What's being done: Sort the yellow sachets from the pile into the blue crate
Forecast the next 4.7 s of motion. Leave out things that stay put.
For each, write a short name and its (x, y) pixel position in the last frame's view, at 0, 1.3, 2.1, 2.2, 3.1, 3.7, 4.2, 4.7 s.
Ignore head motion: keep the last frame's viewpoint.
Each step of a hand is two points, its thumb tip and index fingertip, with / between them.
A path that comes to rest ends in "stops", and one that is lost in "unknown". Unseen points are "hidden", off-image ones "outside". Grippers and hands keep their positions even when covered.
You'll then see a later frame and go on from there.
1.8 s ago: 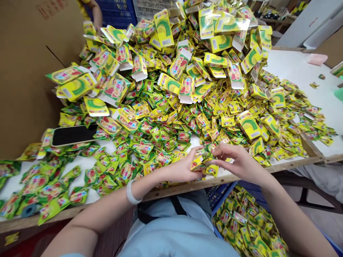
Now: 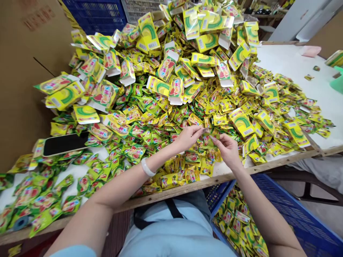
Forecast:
small yellow carton: (242, 122) (211, 136) (196, 160) (197, 159) (254, 134) (284, 121) (284, 121) hidden
yellow sachet: hidden hidden hidden hidden hidden (179, 135) (167, 149) hidden
left hand: (208, 133)/(209, 135) (219, 144)/(220, 137) (206, 178)/(208, 148) (204, 179)/(208, 148) (190, 145)/(191, 141) (186, 142)/(184, 138) (175, 161)/(176, 151) (167, 179)/(170, 153)
right hand: (211, 138)/(216, 144) (216, 160)/(215, 156) (211, 159)/(203, 160) (213, 162)/(205, 160) unknown

